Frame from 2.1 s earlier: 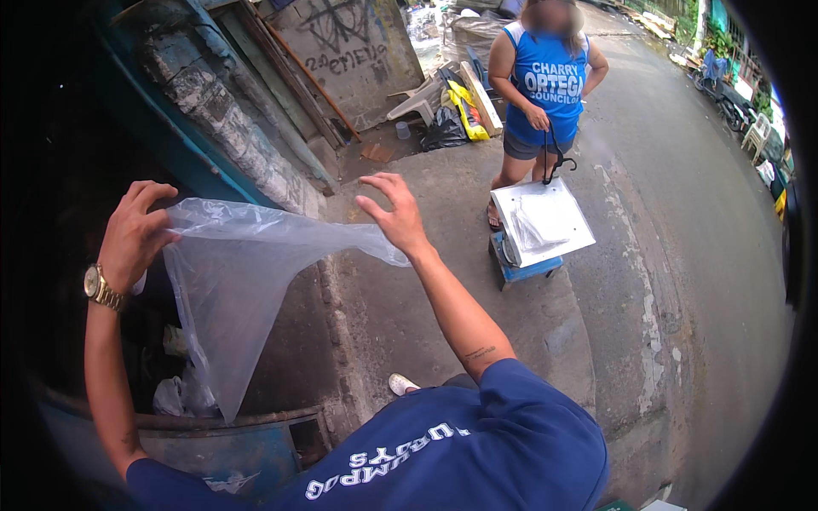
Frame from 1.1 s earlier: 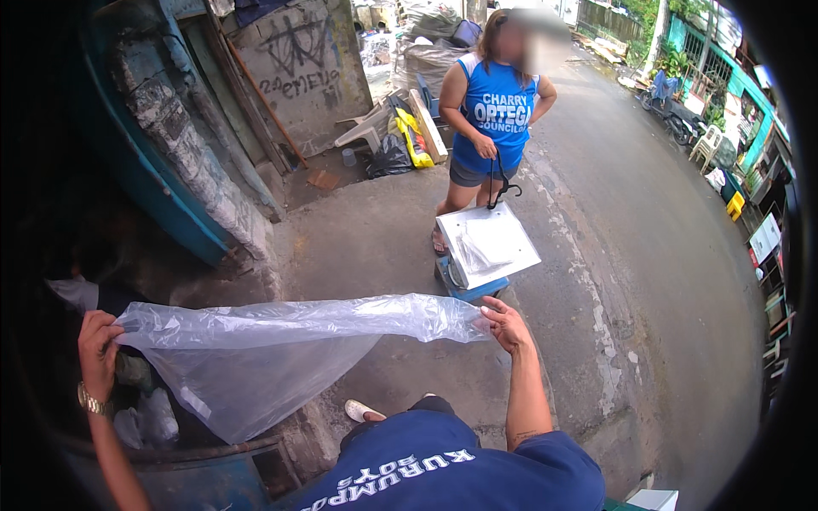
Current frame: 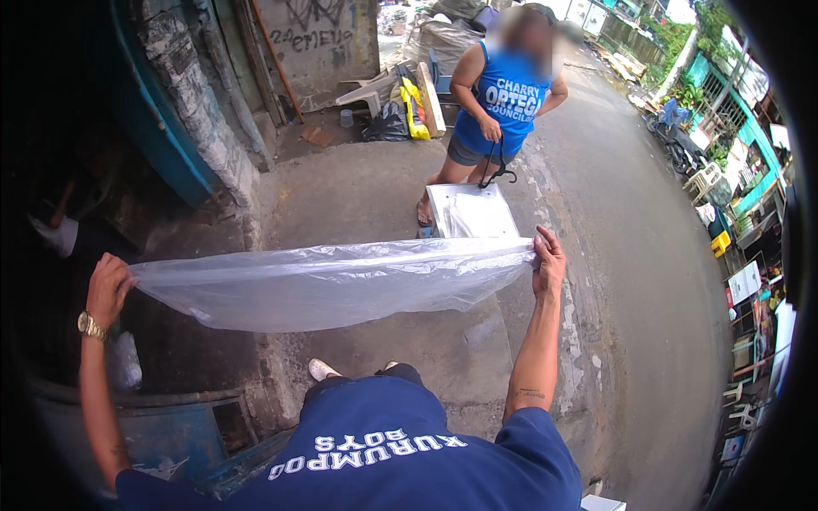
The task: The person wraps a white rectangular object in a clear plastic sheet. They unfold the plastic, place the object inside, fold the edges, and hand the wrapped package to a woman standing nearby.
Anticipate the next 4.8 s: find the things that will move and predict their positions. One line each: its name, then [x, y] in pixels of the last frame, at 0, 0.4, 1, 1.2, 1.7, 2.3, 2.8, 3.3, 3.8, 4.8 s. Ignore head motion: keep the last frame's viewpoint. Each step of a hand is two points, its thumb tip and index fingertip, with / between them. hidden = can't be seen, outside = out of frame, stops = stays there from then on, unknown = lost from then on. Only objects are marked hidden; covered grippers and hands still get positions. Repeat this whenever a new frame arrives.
clear plastic bag: [332, 286] [328, 294] [393, 278] [394, 276] [286, 258] [220, 198] [305, 242] [376, 280] [412, 294] [356, 316]
left hand: [132, 285]/[128, 277] [149, 270]/[151, 263] [161, 194]/[165, 187] [180, 197]/[182, 189] [261, 192]/[262, 193] [140, 63]/[137, 58] [135, 144]/[138, 135] [186, 187]/[188, 181] [183, 181]/[189, 172] [167, 272]/[163, 270]
right hand: [534, 243]/[538, 232] [539, 280]/[538, 269] [589, 280]/[587, 271] [587, 296]/[584, 290] [323, 265]/[326, 239] [374, 329]/[373, 315] [464, 319]/[469, 306] [534, 321]/[533, 306] [556, 310]/[565, 303] [510, 320]/[509, 305]

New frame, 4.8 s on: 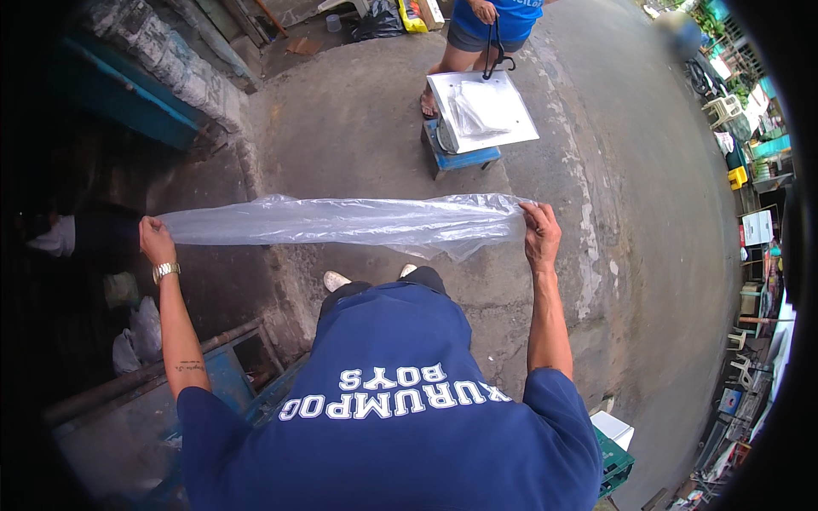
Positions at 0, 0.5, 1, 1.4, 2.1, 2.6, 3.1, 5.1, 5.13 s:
clear plastic bag: [351, 224] [338, 226] [170, 228] [149, 189] [367, 185] [400, 147] [415, 152] [378, 6] outside
left hand: [156, 225]/[152, 225] [142, 237]/[137, 218] [94, 163]/[101, 149] unknown
right hand: [528, 219]/[526, 201] [573, 236]/[585, 221] [289, 244]/[287, 190] [293, 181]/[297, 170] [559, 194]/[561, 190] [616, 197]/[616, 198] [642, 207]/[642, 203] outside outside

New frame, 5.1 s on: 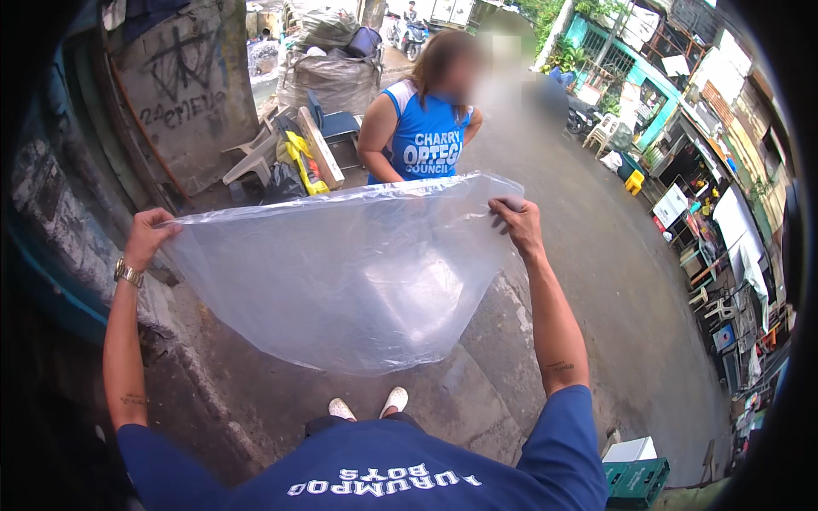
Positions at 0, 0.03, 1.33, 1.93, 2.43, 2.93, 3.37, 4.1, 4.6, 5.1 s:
clear plastic bag: [345, 275] [346, 267] [335, 304] [309, 269] [379, 232] [342, 297] [427, 431] [242, 461] [269, 364] [462, 267]
left hand: [173, 227]/[169, 229] [171, 223]/[167, 224] [278, 282]/[293, 270] [184, 212]/[194, 205] [228, 128]/[236, 119] [71, 302]/[57, 272] [332, 452]/[199, 353] unknown
right hand: [497, 201]/[495, 204] [498, 199]/[496, 202] [400, 190]/[410, 158] [395, 169]/[394, 177] [515, 169]/[493, 132] [422, 260]/[408, 239] [414, 393]/[395, 376] [444, 403]/[425, 385] [491, 302]/[491, 287] [522, 320]/[512, 292]

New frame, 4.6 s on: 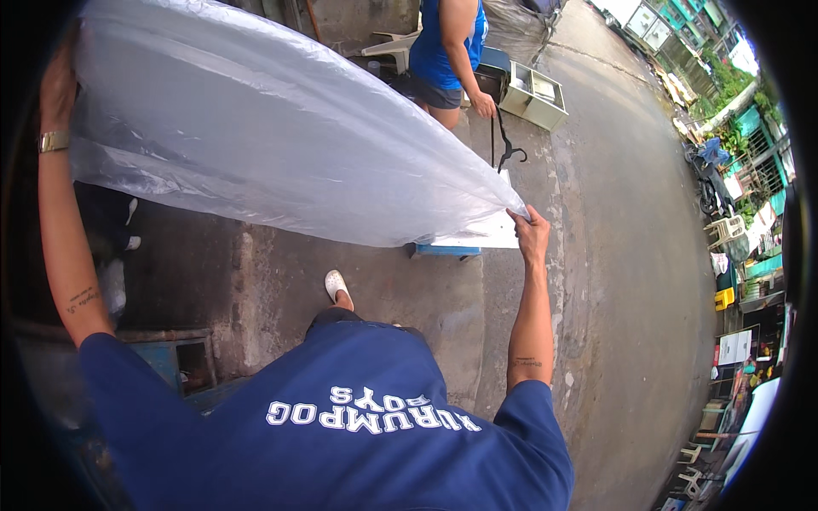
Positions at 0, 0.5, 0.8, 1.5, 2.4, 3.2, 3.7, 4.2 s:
clear plastic bag: [281, 141] [427, 70] [533, 167] [501, 252] [374, 325] [467, 204] [490, 193] [449, 249]
right hand: [501, 220]/[513, 212] [473, 167]/[483, 143] [595, 263]/[598, 245] [531, 325]/[536, 316] [414, 373]/[422, 372] [511, 322]/[543, 307] [542, 300]/[560, 270] [503, 288]/[530, 260]

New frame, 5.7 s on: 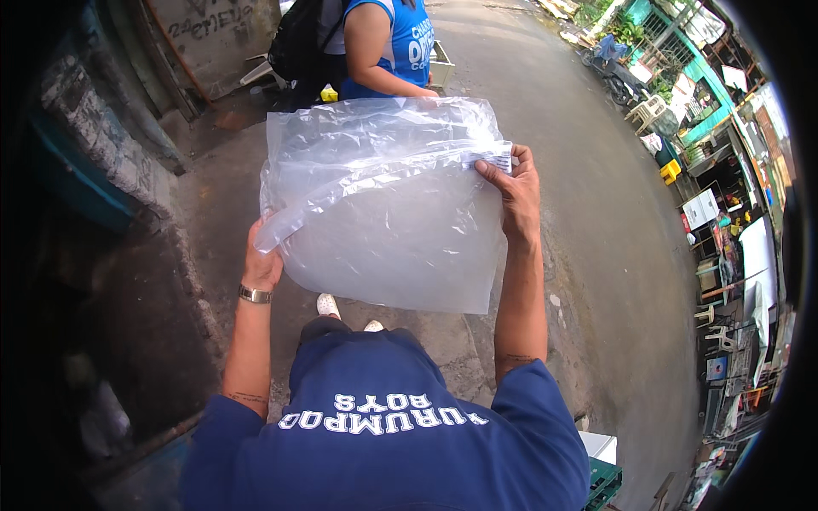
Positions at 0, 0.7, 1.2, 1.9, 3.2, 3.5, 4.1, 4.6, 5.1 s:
clear plastic bag: [383, 204] [352, 327] [339, 338] [339, 339] [325, 309] [280, 212] [271, 195] [268, 200] [309, 151]
left hand: [288, 220]/[285, 200] [282, 340]/[284, 329] [281, 340]/[276, 354] [351, 322]/[336, 305] [271, 291]/[276, 302] [215, 227]/[228, 228] [201, 238]/[234, 231] [233, 236]/[241, 230] [266, 210]/[228, 145]
right hand: [475, 170]/[491, 140] [429, 332]/[421, 327] [397, 320]/[395, 336] [372, 309]/[375, 287] [357, 264]/[351, 281] [361, 220]/[336, 226] [304, 177]/[309, 168] [305, 221]/[294, 198] [340, 174]/[339, 160]

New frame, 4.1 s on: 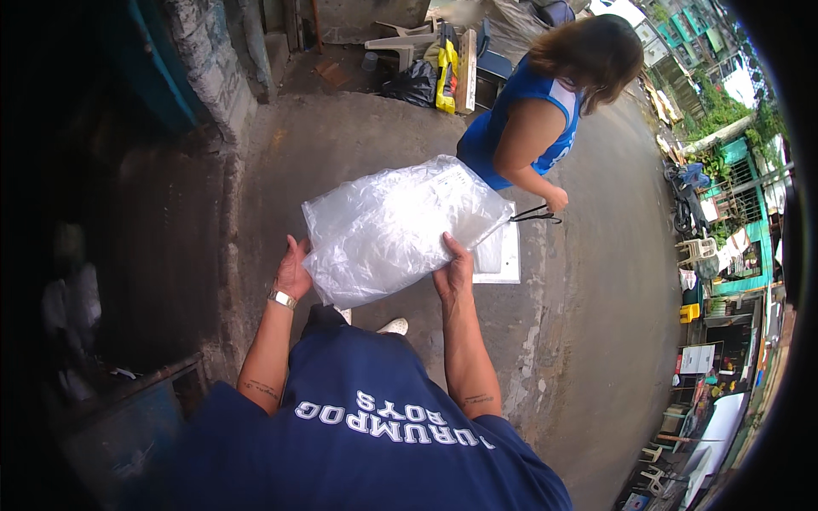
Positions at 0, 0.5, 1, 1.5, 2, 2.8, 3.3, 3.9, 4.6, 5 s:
clear plastic bag: [396, 230] [401, 246] [488, 245] [484, 231] [439, 216] [439, 241] [406, 309] [443, 248] [389, 297] [377, 298]
left hand: [295, 237]/[329, 235] [337, 253]/[346, 248] [411, 274]/[396, 174] [446, 224]/[446, 198] [437, 248]/[426, 213] [404, 244]/[413, 214] [378, 220]/[386, 233] [376, 204]/[405, 212] [359, 223]/[387, 214] [354, 232]/[387, 222]
right hand: [444, 236]/[445, 221] [439, 297]/[444, 276] [507, 289]/[508, 268] [532, 266]/[546, 245] [434, 260]/[498, 237] [466, 262]/[466, 245] [462, 304]/[454, 306] [404, 306]/[390, 284] [438, 279]/[416, 231] [396, 280]/[384, 236]

